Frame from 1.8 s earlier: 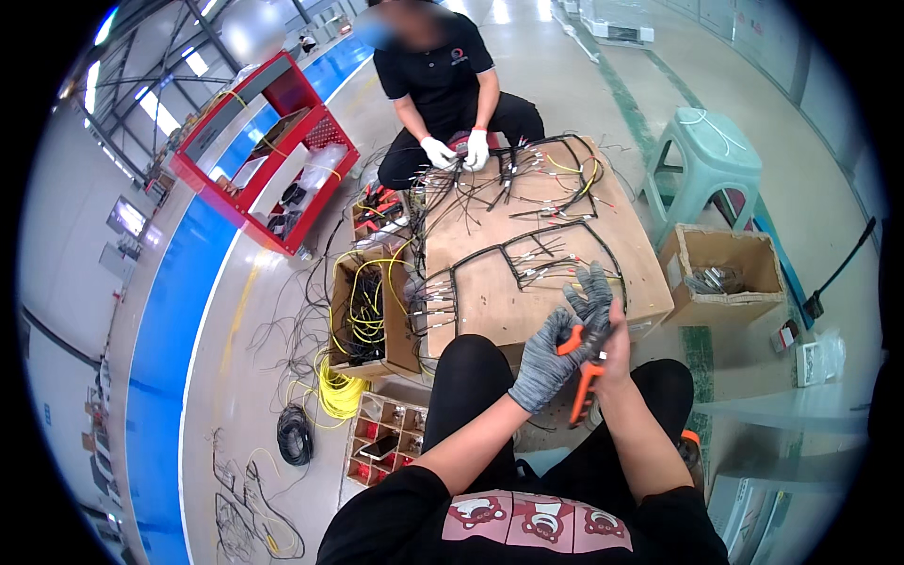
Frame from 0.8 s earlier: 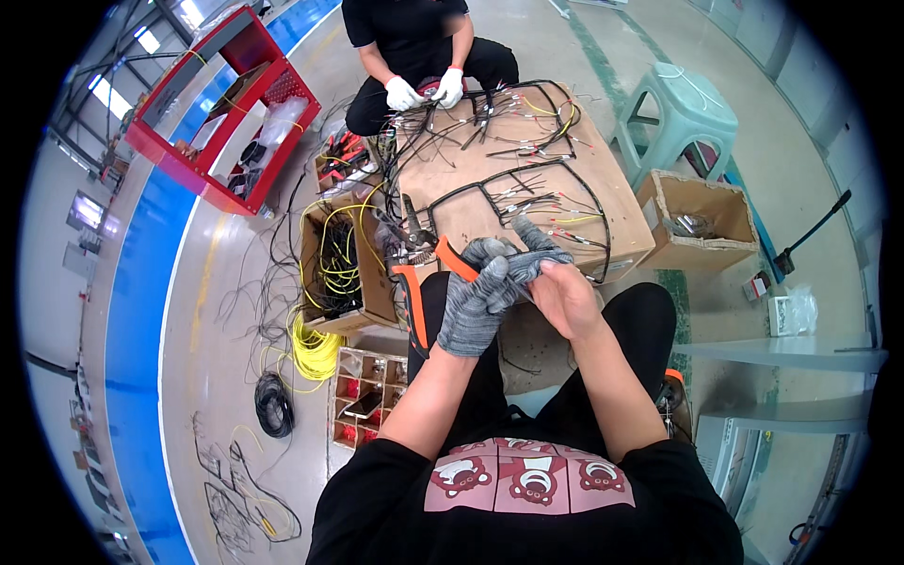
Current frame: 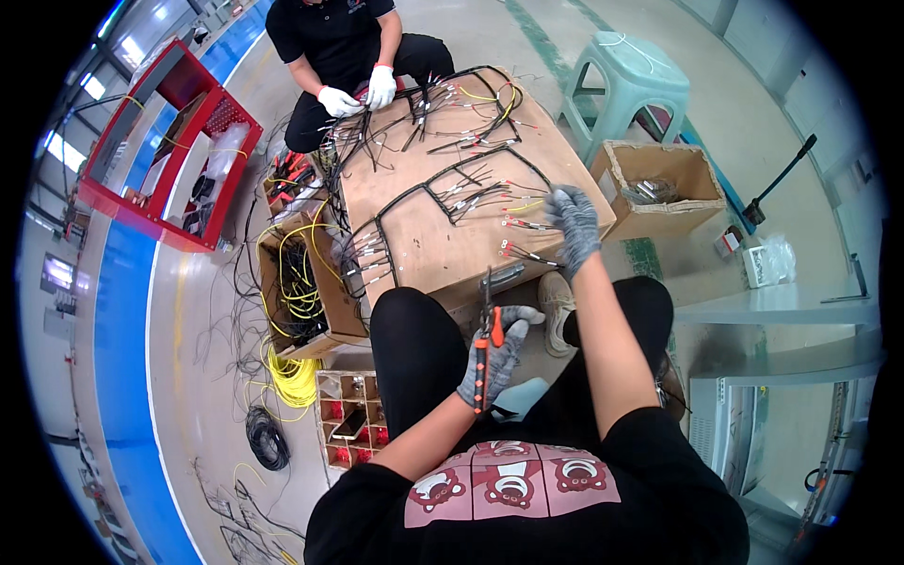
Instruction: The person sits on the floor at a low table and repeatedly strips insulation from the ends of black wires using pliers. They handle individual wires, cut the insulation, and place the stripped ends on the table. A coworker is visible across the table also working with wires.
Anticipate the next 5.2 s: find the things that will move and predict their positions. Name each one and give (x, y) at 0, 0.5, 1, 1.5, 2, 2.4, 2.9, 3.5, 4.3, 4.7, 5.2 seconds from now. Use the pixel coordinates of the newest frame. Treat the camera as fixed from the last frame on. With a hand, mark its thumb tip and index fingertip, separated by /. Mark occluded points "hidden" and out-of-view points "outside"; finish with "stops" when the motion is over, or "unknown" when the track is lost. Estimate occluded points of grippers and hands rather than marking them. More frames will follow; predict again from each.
orange-handled wire stripping pliers: (489, 328) (462, 301) (499, 228) (567, 149) (593, 125) (616, 133) (570, 155) (569, 162) (567, 132) (565, 139) (563, 139)
black branched wire harness: (427, 185) (429, 192) (440, 182) (445, 182) (447, 188) (429, 191) (433, 193) (433, 193) (444, 194) (444, 195) (434, 193)
left hand: (529, 322)/(534, 315) (499, 295)/(505, 293) (511, 246)/(509, 235) (462, 181)/(465, 178) (464, 171)/(466, 168) (373, 230)/(366, 223) (397, 465)/(396, 463) (366, 266)/(366, 256) (471, 203)/(472, 197) (474, 199)/(471, 199) (466, 216)/(473, 207)
right hand: (562, 194)/(559, 189) (599, 208)/(597, 199) (537, 228)/(530, 190) (576, 167)/(548, 134) (604, 139)/(581, 110) (607, 142)/(590, 128) (569, 150)/(550, 143) (551, 163)/(552, 164) (549, 144)/(550, 143) (546, 151)/(552, 153) (544, 151)/(549, 151)

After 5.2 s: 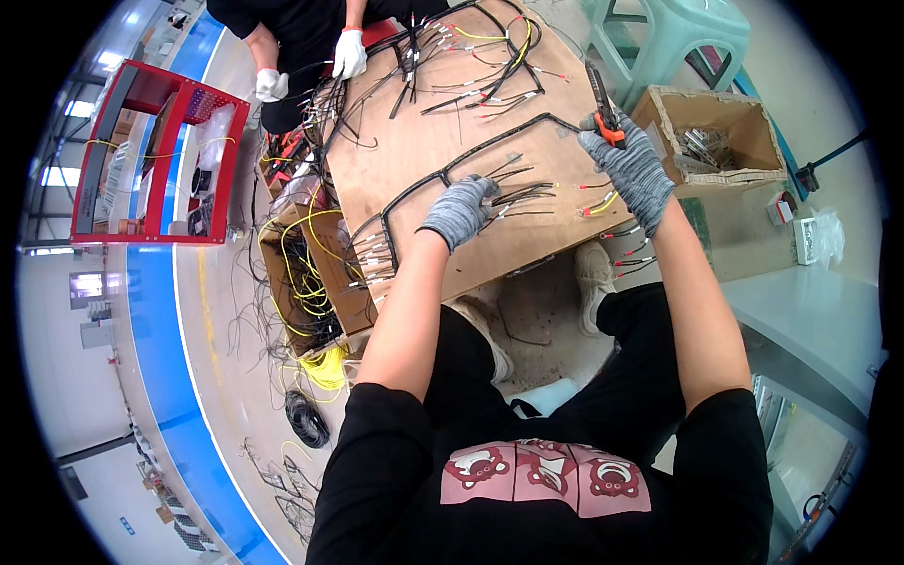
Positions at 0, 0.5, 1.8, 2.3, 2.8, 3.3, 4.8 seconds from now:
orange-handled wire stripping pliers: (606, 119) (607, 117) (554, 132) (518, 132) (524, 121) (534, 124) (541, 125)
left hand: (483, 203)/(490, 190) (489, 206)/(491, 196) (493, 175)/(491, 176) (502, 170)/(503, 172) (501, 162)/(504, 164) (476, 197)/(478, 185) (485, 178)/(484, 174)
right hand: (580, 135)/(587, 133) (581, 133)/(590, 125) (541, 154)/(546, 137) (511, 155)/(513, 139) (512, 147)/(515, 133) (525, 147)/(525, 135) (514, 150)/(517, 137)

